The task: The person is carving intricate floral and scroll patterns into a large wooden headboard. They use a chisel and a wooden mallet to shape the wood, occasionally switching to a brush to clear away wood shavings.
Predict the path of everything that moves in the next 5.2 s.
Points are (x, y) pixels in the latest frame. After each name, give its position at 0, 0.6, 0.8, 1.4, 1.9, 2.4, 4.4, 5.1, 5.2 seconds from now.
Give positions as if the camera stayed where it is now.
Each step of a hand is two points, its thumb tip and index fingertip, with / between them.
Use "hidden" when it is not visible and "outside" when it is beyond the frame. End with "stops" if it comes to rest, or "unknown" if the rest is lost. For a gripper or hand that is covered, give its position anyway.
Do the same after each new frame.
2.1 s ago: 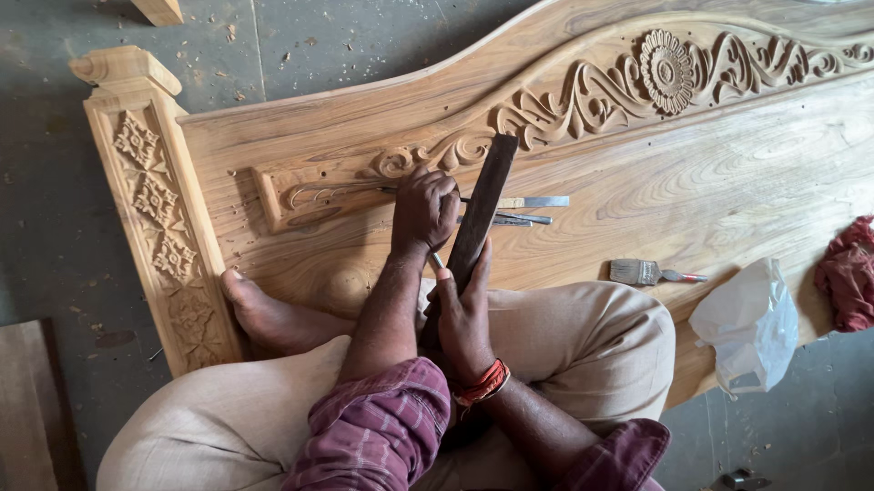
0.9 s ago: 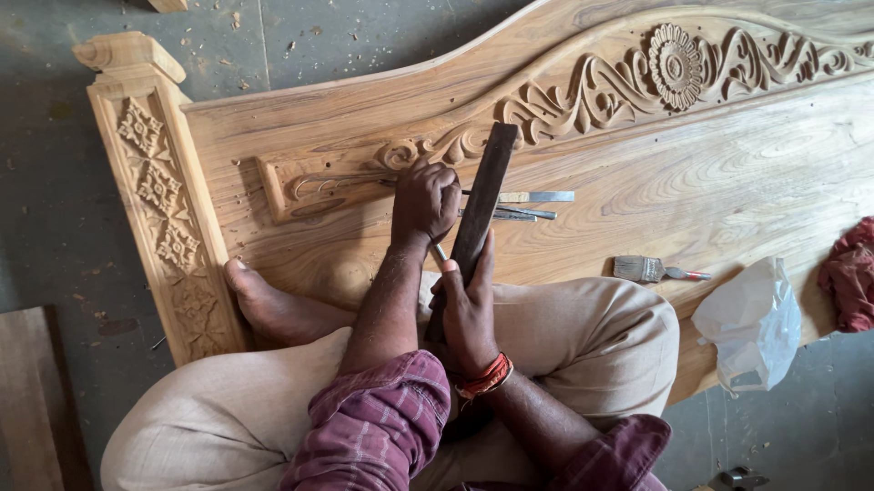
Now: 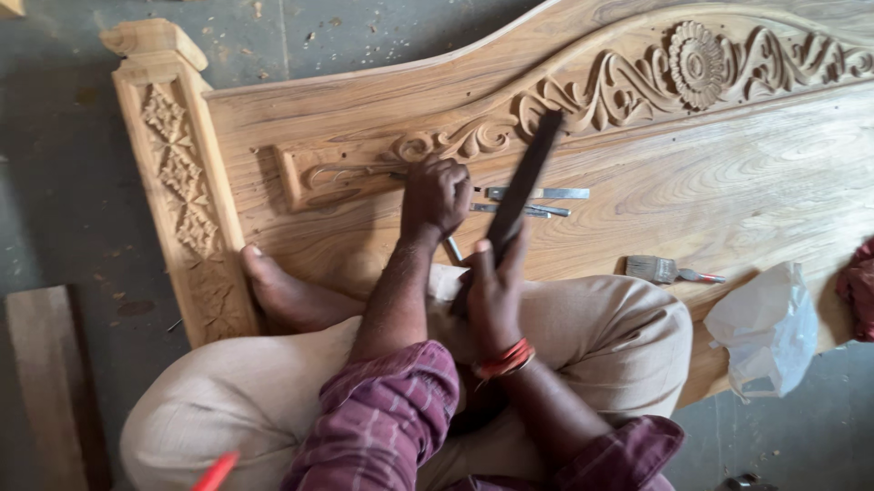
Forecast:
dark wooden mallet bar: (509, 209) (521, 185) (517, 188) (517, 188) (517, 188) (517, 188) (517, 188) (522, 188) (523, 194)
thin metal carving chisel: (436, 183) (419, 216) (422, 221) (446, 212) (224, 48) hidden (306, 80) (434, 185) (433, 191)
red-handled paintbrush: (216, 473) (216, 473) (236, 416) (569, 144) (447, 197) (391, 158) (583, 156) (570, 207) (570, 207)
left hand: (467, 175)/(462, 186) outside (227, 420)/(237, 417) (487, 218)/(477, 225) (190, 56)/(261, 112) outside/(177, 66) (305, 100)/(330, 91) (474, 188)/(470, 192) (473, 190)/(469, 194)
right hand: (483, 253)/(517, 223) (495, 205)/(524, 169) (309, 379)/(268, 354) (578, 204)/(585, 163) (475, 203)/(490, 195) (396, 148)/(399, 140) (607, 137)/(606, 147) (489, 226)/(553, 190) (489, 221)/(553, 188)

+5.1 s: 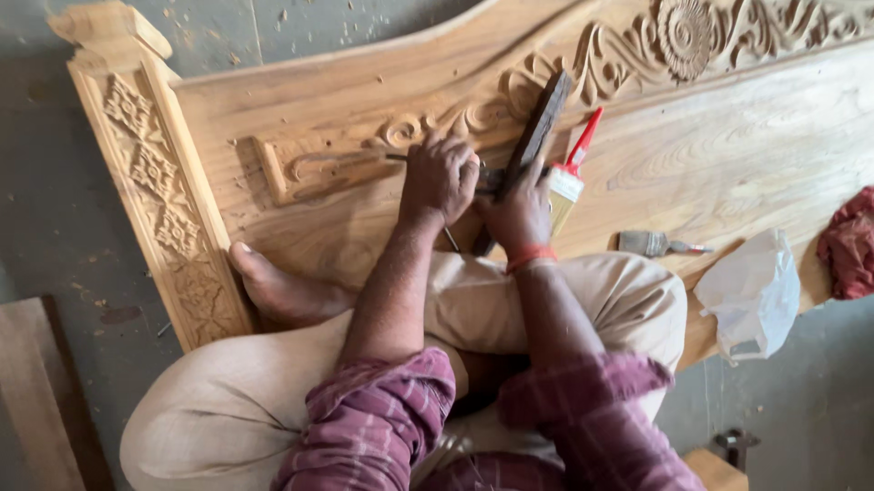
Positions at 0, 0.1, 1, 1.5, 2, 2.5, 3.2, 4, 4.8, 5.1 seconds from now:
dark wooden mallet bar: (524, 160) (526, 165) (483, 211) (491, 203) (490, 205) (458, 202) (485, 200) (475, 201) (467, 202) (458, 197)
thin metal carving chisel: (434, 162) (434, 169) (426, 168) (425, 168) (421, 167) (414, 168) (412, 169) (406, 167) (398, 169) (399, 169)
left hand: (475, 162)/(470, 167) (475, 165)/(469, 169) (462, 163)/(457, 168) (459, 166)/(453, 171) (455, 164)/(450, 171) (449, 162)/(445, 169) (443, 163)/(438, 172) (436, 162)/(434, 168) (426, 162)/(424, 169) (429, 161)/(426, 167)
right hand: (484, 201)/(545, 161) (484, 195)/(545, 158) (479, 215)/(469, 224) (482, 218)/(473, 227) (477, 219)/(468, 227) (466, 216)/(457, 224) (475, 217)/(465, 223) (467, 215)/(458, 222) stops

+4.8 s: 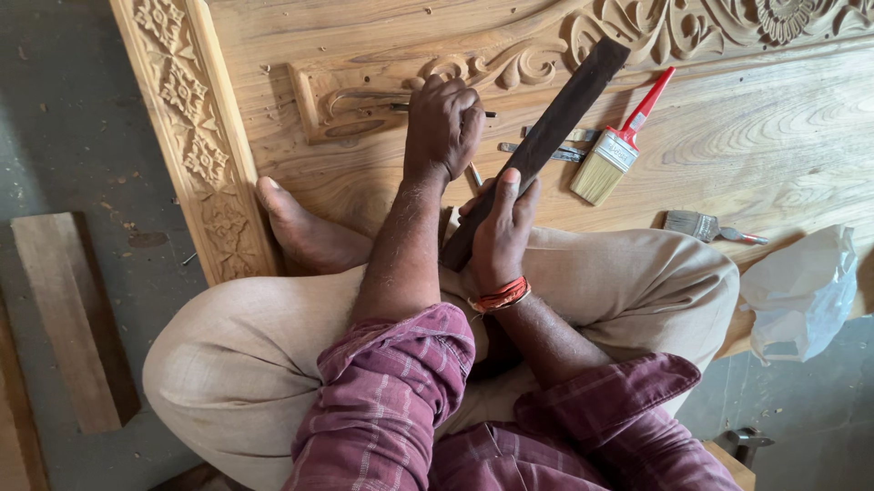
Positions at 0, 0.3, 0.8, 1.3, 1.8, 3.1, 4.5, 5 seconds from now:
dark wooden mallet bar: (533, 151) (524, 144) (494, 143) (505, 142) (524, 139) (479, 142) (523, 136) (499, 129)
thin metal carving chisel: (442, 110) (443, 111) (435, 110) (433, 108) (428, 107) (420, 112) (420, 113) (409, 106)
left hand: (475, 106)/(471, 114) (478, 105)/(473, 112) (471, 105)/(467, 115) (464, 99)/(463, 108) (459, 98)/(457, 108) (450, 99)/(449, 110) (447, 102)/(446, 115) (435, 92)/(434, 105)
right hand: (506, 173)/(496, 179) (509, 167)/(496, 175) (488, 165)/(477, 170) (495, 167)/(482, 175) (500, 167)/(490, 171) (483, 165)/(473, 168) (506, 166)/(495, 167) (484, 162)/(472, 169)

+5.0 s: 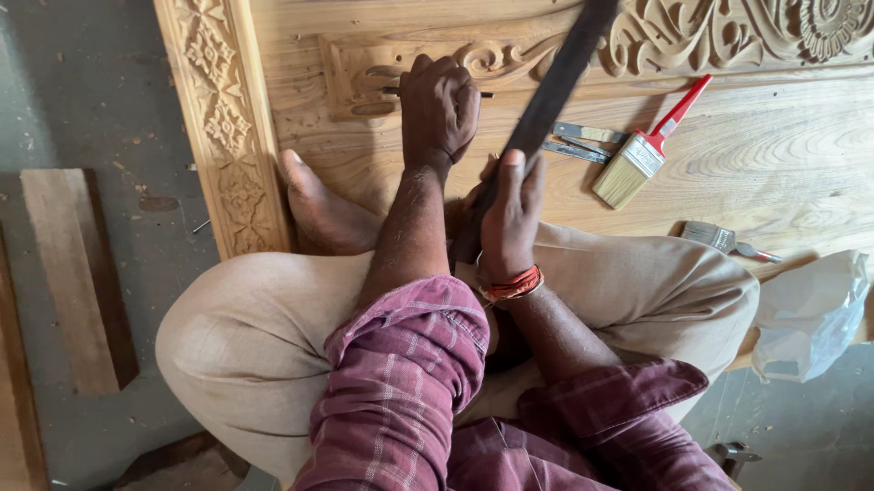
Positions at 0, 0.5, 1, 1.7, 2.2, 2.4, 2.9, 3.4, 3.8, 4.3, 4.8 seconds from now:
dark wooden mallet bar: (533, 125) (524, 125) (492, 124) (491, 120) (490, 113) (509, 107) (503, 103) (495, 95) (504, 94) (687, 181) (710, 188)
thin metal carving chisel: (438, 93) (435, 90) (430, 88) (423, 83) (422, 78) (419, 78) (411, 76) (407, 71) (408, 74) (351, 39) (437, 79)
left hand: (467, 81)/(464, 94) (463, 77)/(462, 86) (459, 72)/(460, 76) (452, 64)/(451, 75) (443, 60)/(446, 76) (442, 57)/(443, 72) (436, 50)/(438, 64) (422, 47)/(432, 60) (421, 52)/(431, 66) (356, 40)/(372, 31) (433, 60)/(431, 56)
right hand: (513, 158)/(499, 165) (503, 154)/(492, 157) (488, 150)/(480, 156) (465, 151)/(480, 142) (469, 168)/(486, 147) (468, 166)/(485, 142) (475, 163)/(488, 134) (499, 157)/(515, 108) (517, 157)/(536, 98) (653, 194)/(652, 193) (658, 217)/(659, 209)

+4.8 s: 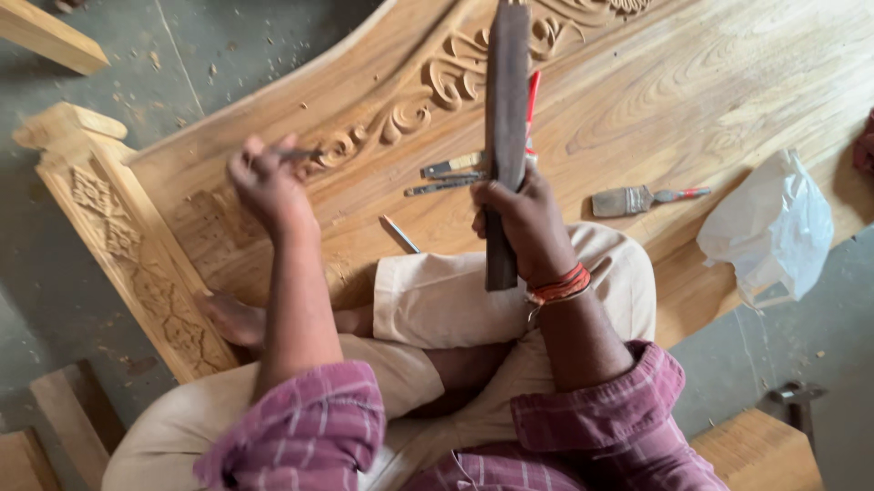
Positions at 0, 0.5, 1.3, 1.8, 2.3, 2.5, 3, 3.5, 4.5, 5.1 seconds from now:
dark wooden mallet bar: (507, 143) (440, 224) (526, 157) (525, 148) (504, 145) (480, 134) (464, 142) (476, 149) (461, 154) (474, 153)
thin metal carving chisel: (277, 157) (198, 186) (358, 113) (404, 100) (409, 105) (415, 108) (417, 112) (415, 117) (416, 123) (417, 125)
left hand: (263, 145)/(264, 142) (216, 176)/(205, 178) (361, 124)/(355, 113) (386, 107)/(388, 100) (392, 118)/(394, 103) (383, 122)/(390, 116) (383, 123)/(393, 118) stops
right hand: (476, 187)/(481, 179) (438, 217)/(431, 229) (507, 186)/(506, 167) (494, 183)/(511, 148) (478, 158)/(526, 98) (452, 136)/(493, 79) (448, 138)/(480, 94) (455, 133)/(479, 103) (449, 141)/(471, 109) (453, 133)/(468, 118)

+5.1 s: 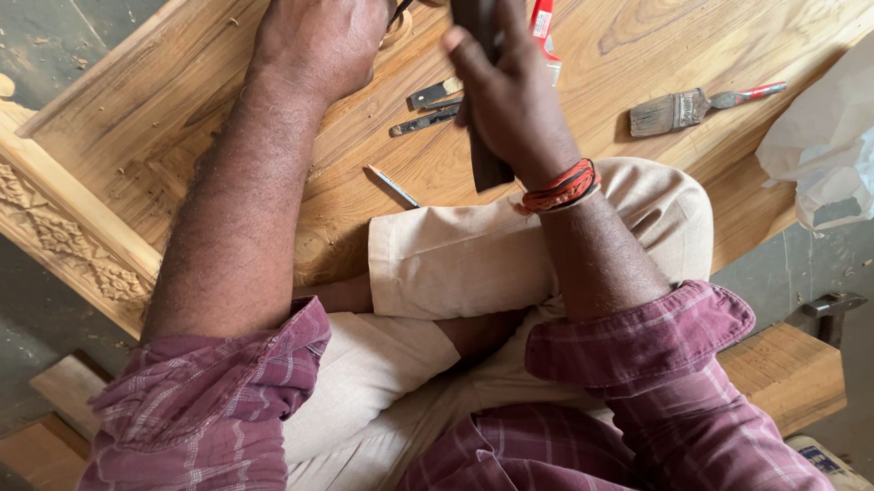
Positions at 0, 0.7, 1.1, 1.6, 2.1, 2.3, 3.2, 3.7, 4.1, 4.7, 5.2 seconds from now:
dark wooden mallet bar: (482, 61) (487, 66) (481, 66) (446, 75) (492, 42) (493, 37) (468, 52) (485, 33) (440, 47) (466, 27) (443, 38)
thin metal carving chisel: (395, 16) (394, 24) (400, 22) (393, 10) (367, 50) (363, 48) (355, 52) (360, 46) (354, 46) stops
left hand: (352, 23)/(362, 14) (357, 25)/(366, 21) (354, 32)/(368, 26) (398, 17)/(398, 9) (405, 16)/(404, 27) (397, 12)/(401, 23) (389, 13)/(395, 22) (397, 12)/(403, 26) (388, 9)/(394, 20) (386, 17)/(391, 27) (387, 16)/(392, 30)
right hand: (449, 33)/(468, 1) (456, 35)/outside (445, 47)/outside (419, 75)/outside (473, 18)/outside (472, 14)/outside (435, 48)/outside (464, 20)/outside (423, 57)/outside (432, 47)/outside (422, 54)/outside

